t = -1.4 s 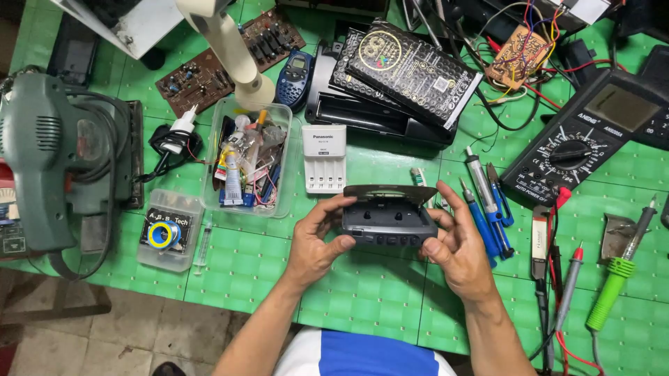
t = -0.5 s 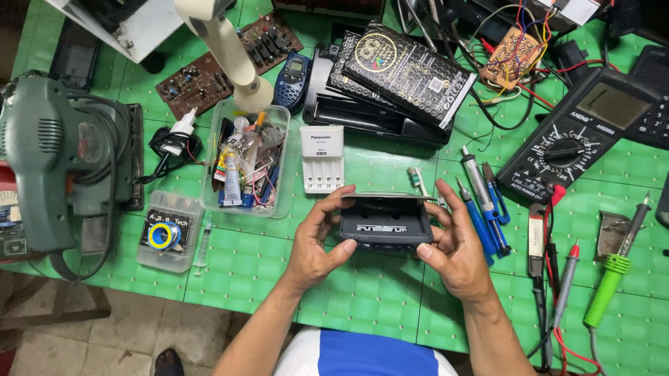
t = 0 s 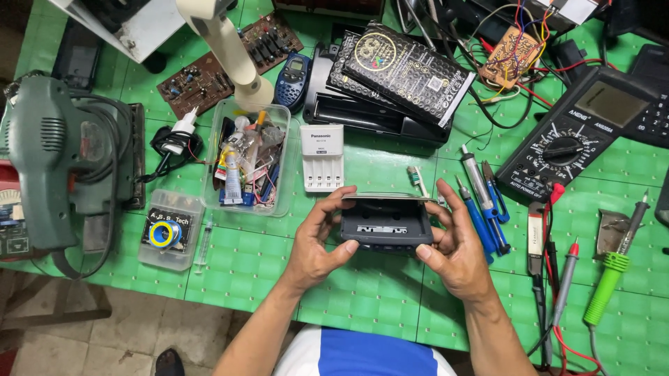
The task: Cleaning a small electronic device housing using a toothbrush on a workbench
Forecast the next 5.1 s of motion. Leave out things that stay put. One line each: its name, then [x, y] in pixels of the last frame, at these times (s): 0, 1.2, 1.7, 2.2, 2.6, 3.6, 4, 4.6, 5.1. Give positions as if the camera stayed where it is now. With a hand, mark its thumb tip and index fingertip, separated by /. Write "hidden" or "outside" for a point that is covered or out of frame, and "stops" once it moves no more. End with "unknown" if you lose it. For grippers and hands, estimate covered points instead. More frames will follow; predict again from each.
left hand: [357, 243]/[349, 205] [362, 251]/[350, 204] [360, 249]/[350, 204] [360, 249]/[348, 203] [358, 244]/[348, 202] [352, 238]/[348, 199] [345, 239]/[350, 200] [369, 255]/[348, 205] [383, 252]/[334, 201]

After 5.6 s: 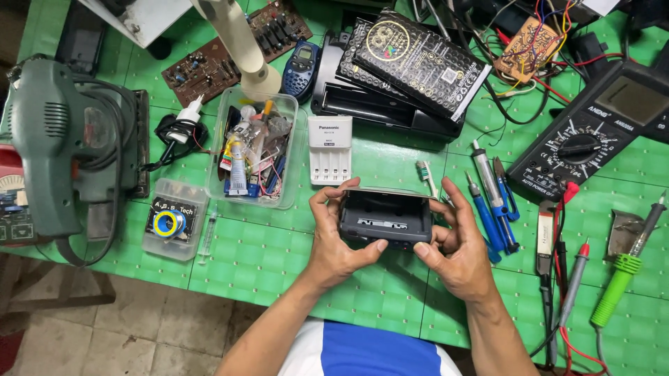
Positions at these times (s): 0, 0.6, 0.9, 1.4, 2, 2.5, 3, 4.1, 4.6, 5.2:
dark gray portable cassette player with hinged lid: [386, 217] [390, 206] [396, 201] [402, 201] [401, 201] [401, 202] [408, 227] [400, 232] [417, 237] [423, 239]
left hand: [388, 245]/[339, 194] [374, 234]/[341, 192] [373, 228]/[350, 196] [379, 227]/[356, 195] [379, 228]/[355, 194] [378, 228]/[354, 195] [405, 272]/[355, 222] [389, 283]/[341, 223] [406, 304]/[386, 228] [391, 241]/[411, 219]
right hand: [419, 247]/[450, 182] [430, 232]/[449, 183] [437, 224]/[451, 182] [442, 224]/[456, 182] [441, 225]/[455, 183] [440, 225]/[455, 184] [453, 243]/[459, 180] [450, 234]/[446, 176] [453, 194]/[435, 169] [422, 186]/[393, 170]

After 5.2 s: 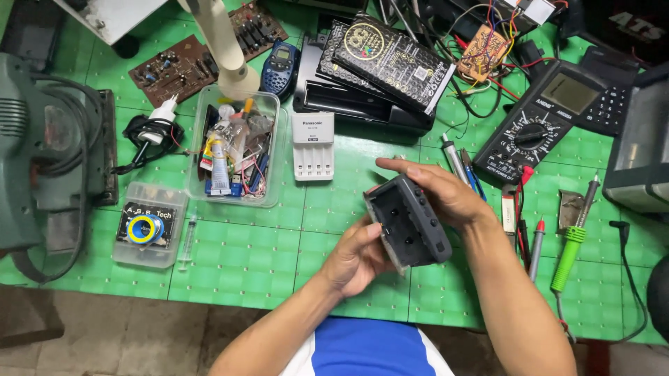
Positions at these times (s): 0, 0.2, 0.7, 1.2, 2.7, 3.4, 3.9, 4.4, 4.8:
dark gray portable cassette player with hinged lid: [409, 221] [401, 219] [381, 201] [388, 204] [370, 203] [367, 208] [366, 203] stops
white and teal toothbrush: [409, 162] [409, 162] [409, 162] [409, 162] [420, 200] [440, 192] [468, 204] [426, 248] [411, 241]
left hand: [379, 226]/[395, 206] [374, 225]/[393, 207] [359, 216]/[378, 189] [366, 224]/[380, 196] [341, 211]/[360, 194] [348, 224]/[348, 193] [346, 223]/[353, 194] [349, 223]/[346, 193] [349, 223]/[346, 194]
right hand: [407, 171]/[377, 160] [399, 172]/[377, 160] [419, 222]/[424, 188] [425, 227]/[423, 212] [416, 208]/[428, 201] [433, 195]/[443, 192] [466, 217]/[470, 198] [435, 267]/[422, 230] [426, 261]/[418, 242]

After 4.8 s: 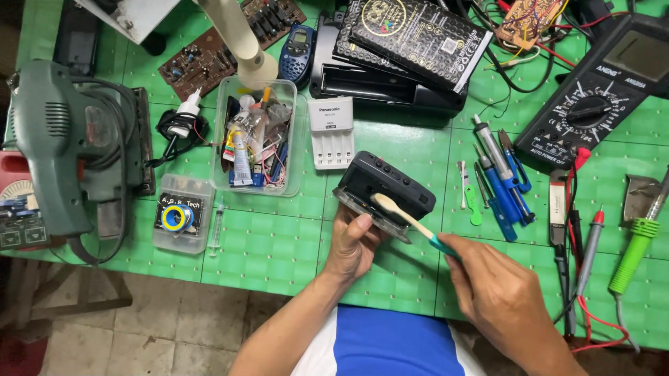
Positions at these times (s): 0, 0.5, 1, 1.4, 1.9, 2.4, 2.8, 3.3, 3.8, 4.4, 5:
white and teal toothbrush: [432, 238] [422, 230] [426, 228] [422, 227] [423, 227] [423, 227] [430, 232] [420, 233] [430, 226] [424, 228] [422, 239]
left hand: [369, 216]/[367, 184] [371, 216]/[368, 182] [371, 217]/[368, 182] [367, 215]/[368, 182] [368, 216]/[369, 183] [368, 215]/[369, 182] [367, 215]/[369, 183] [367, 216]/[369, 190] [363, 213]/[371, 182] [363, 213]/[373, 184] [357, 210]/[369, 211]
right hand: [451, 258]/[441, 238] [443, 251]/[429, 230] [448, 245]/[425, 232] [449, 250]/[420, 233] [452, 248]/[426, 233] [450, 247]/[427, 234] [451, 251]/[435, 237] [444, 249]/[426, 235] [452, 245]/[434, 231] [446, 247]/[427, 232] [449, 258]/[428, 242]

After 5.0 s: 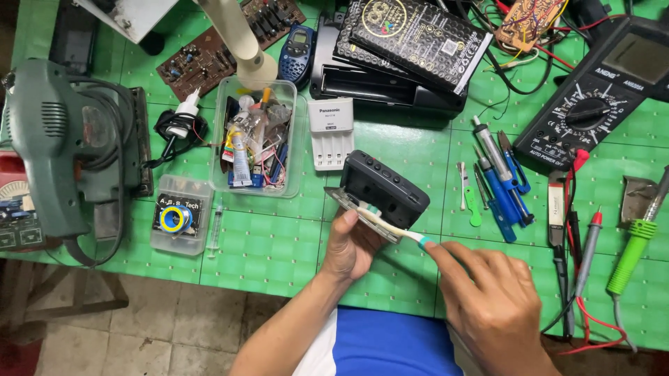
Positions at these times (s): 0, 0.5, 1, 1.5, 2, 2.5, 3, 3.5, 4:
dark gray portable cassette player with hinged lid: [380, 193] [378, 195] [378, 194] [379, 195] [379, 194] [380, 194] [382, 194] [371, 232] [388, 245]
white and teal toothbrush: [422, 240] [526, 256] [514, 243] [513, 240] [509, 237] [506, 235] [508, 232] [513, 227] [509, 220]
left hand: [357, 211]/[369, 212] [345, 207]/[375, 182] [346, 207]/[373, 184] [347, 208]/[374, 184] [347, 208]/[373, 182] [350, 209]/[375, 184] [351, 208]/[376, 185] [302, 241]/[404, 186] [347, 236]/[377, 207]
right hand: [450, 259]/[429, 244] [545, 275]/[549, 256] [533, 264]/[533, 245] [531, 260]/[533, 243] [525, 258]/[527, 239] [524, 255]/[523, 236] [522, 251]/[523, 234] [519, 249]/[522, 231] [516, 243]/[518, 225]

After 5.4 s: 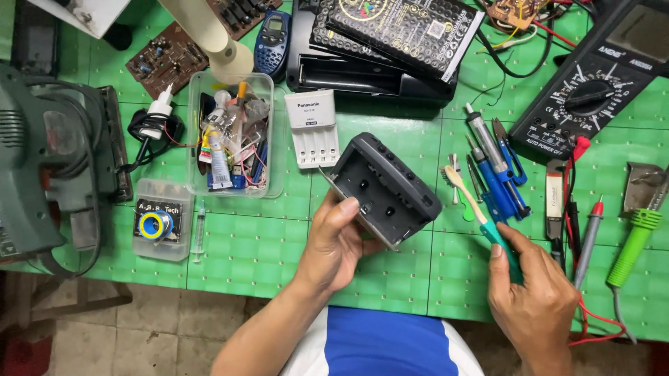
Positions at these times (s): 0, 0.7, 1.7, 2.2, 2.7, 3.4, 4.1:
dark gray portable cassette player with hinged lid: [382, 190] [392, 212] [391, 233] [393, 233] [393, 238] [394, 231] [391, 229]
white and teal toothbrush: [487, 226] [482, 223] [473, 210] stops
left hand: [354, 203]/[363, 179] [361, 210]/[374, 206] [365, 230]/[388, 211] [370, 233]/[388, 211] [364, 232]/[392, 223] [376, 233]/[385, 206] [374, 221]/[386, 210]
right hand: [501, 246]/[503, 229] [495, 240]/[496, 225] [482, 231]/[481, 218] [452, 279]/[452, 250] [442, 273]/[438, 243] [437, 240]/[429, 205] [437, 236]/[424, 201]

